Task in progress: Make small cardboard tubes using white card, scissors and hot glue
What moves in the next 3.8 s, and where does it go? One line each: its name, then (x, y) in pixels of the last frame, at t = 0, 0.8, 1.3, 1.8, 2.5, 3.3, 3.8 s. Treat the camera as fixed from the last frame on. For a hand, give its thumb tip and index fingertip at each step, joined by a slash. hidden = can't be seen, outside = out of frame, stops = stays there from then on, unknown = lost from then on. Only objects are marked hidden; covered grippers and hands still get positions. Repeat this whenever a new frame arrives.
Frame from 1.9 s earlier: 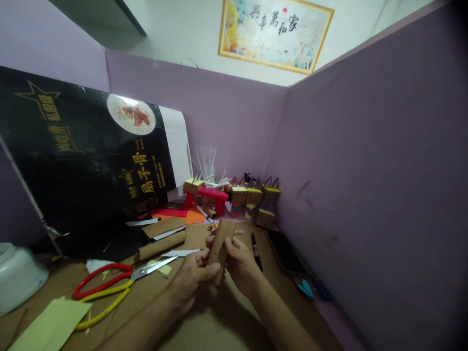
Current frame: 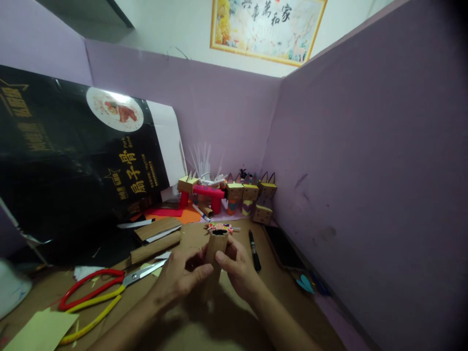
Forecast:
brown cardboard tube: (215, 261) (221, 257) (223, 254) (223, 248) (224, 253) (228, 250) hidden
scissors with red and yellow handles: (123, 282) (123, 282) (123, 253) (189, 252) (190, 258) (193, 259) (194, 262)
left hand: (212, 267)/(210, 269) (104, 301)/(115, 283) (125, 262)/(123, 246) (185, 254)/(197, 231) (169, 266)/(192, 238) (168, 273)/(193, 248) (177, 267)/(199, 249)
right hand: (217, 254)/(212, 243) (221, 240)/(217, 234) (219, 243)/(216, 230) (217, 249)/(217, 229) (214, 256)/(212, 237) (215, 253)/(213, 241) unknown

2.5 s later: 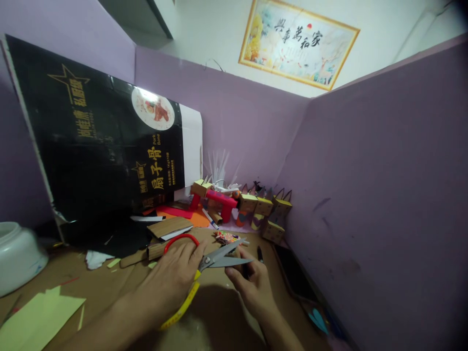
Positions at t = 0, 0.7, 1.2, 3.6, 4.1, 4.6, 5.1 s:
brown cardboard tube: (238, 265) (242, 264) hidden (242, 256) (243, 253) (244, 245) (223, 255)
scissors with red and yellow handles: (203, 263) (204, 265) (205, 269) (147, 226) (143, 232) (139, 239) (136, 241)
left hand: (180, 267)/(205, 243) (177, 275)/(205, 253) (187, 270)/(210, 256) (153, 233)/(145, 227) unknown

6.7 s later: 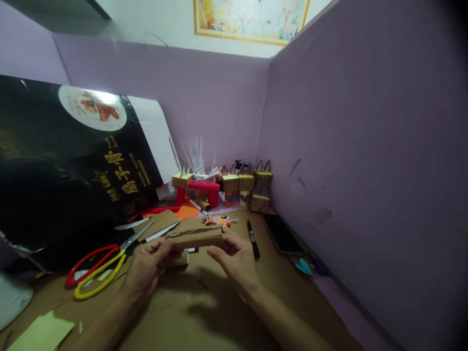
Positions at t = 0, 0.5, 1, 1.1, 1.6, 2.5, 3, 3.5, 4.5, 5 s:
brown cardboard tube: (196, 240) (199, 237) (193, 241) (191, 240) (192, 245) (189, 248) (185, 249) (190, 248) (187, 246) (188, 250)
left hand: (176, 241)/(177, 248) (179, 245)/(180, 250) (174, 245)/(171, 256) (175, 246)/(174, 253) (184, 252)/(185, 259) (184, 250)/(183, 258) (176, 248)/(178, 257) (178, 246)/(182, 255) (173, 246)/(185, 254) (168, 246)/(182, 253)
right hand: (209, 246)/(211, 249) (218, 234)/(218, 244) (213, 238)/(211, 243) (212, 239)/(210, 243) (201, 249)/(203, 249) (205, 246)/(205, 248) (204, 244)/(206, 251) (209, 240)/(209, 249) unknown

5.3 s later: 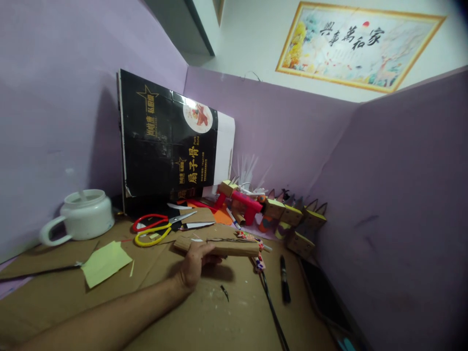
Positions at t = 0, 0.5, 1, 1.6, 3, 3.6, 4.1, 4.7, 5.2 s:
brown cardboard tube: (230, 249) (243, 249) (244, 258) (241, 257) (241, 258) (250, 264) (219, 284) (241, 266) (241, 266)
left hand: (218, 243)/(219, 249) (232, 256)/(233, 265) (236, 257)/(234, 264) (232, 248)/(228, 259) (232, 251)/(227, 253) (219, 247)/(213, 251) (227, 242)/(210, 256) (253, 272)/(239, 292) (254, 273)/(242, 291)

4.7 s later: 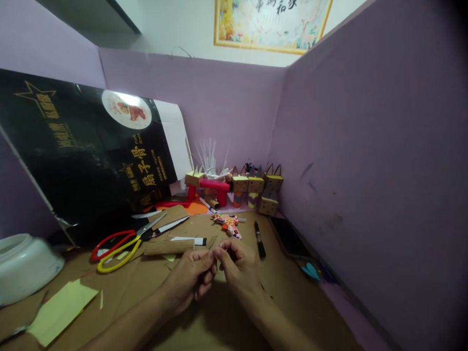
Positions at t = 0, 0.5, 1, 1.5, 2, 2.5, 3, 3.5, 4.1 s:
brown cardboard tube: (211, 248) (211, 248) (211, 248) (213, 245) (219, 252) (221, 254) (227, 249) (226, 242) (224, 245)
brown cardboard tube: (167, 249) (167, 249) (167, 249) (167, 249) (167, 249) (167, 249) (178, 242) (189, 234) (208, 244)
left hand: (218, 249)/(213, 272) (220, 250)/(216, 269) (211, 246)/(204, 249) (218, 252)/(216, 233) (218, 260)/(222, 253) (222, 262)/(220, 259) (193, 249)/(196, 226) (194, 244)/(198, 229) (213, 264)/(217, 253)
right hand: (217, 248)/(217, 257) (222, 248)/(219, 259) (250, 221)/(251, 240) (222, 240)/(224, 223) (214, 257)/(210, 243) (218, 255)/(217, 236) (235, 232)/(231, 226) (225, 237)/(226, 226) (212, 261)/(212, 242)

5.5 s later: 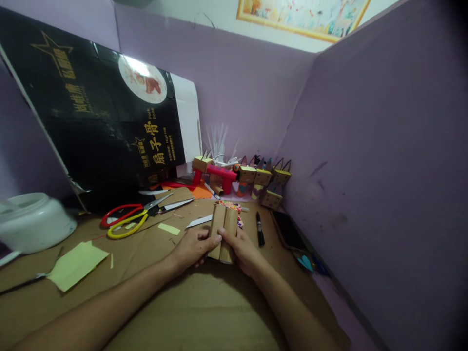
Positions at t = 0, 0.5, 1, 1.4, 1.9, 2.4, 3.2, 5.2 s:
brown cardboard tube: (230, 235) (230, 235) (230, 235) (228, 235) (237, 212) (247, 203) (258, 194) (249, 232)
brown cardboard tube: (216, 232) (214, 233) (216, 231) (215, 229) (220, 207) (234, 204) (248, 200) (246, 223)
left hand: (223, 235)/(213, 248) (223, 243)/(223, 246) (224, 245)/(222, 244) (222, 241)/(217, 243) (216, 232)/(214, 227) (213, 252)/(221, 246) (215, 253)/(222, 253) unknown
right hand: (219, 229)/(216, 223) (218, 231)/(220, 220) (218, 231)/(219, 221) (219, 240)/(220, 218) (222, 209)/(223, 206) unknown

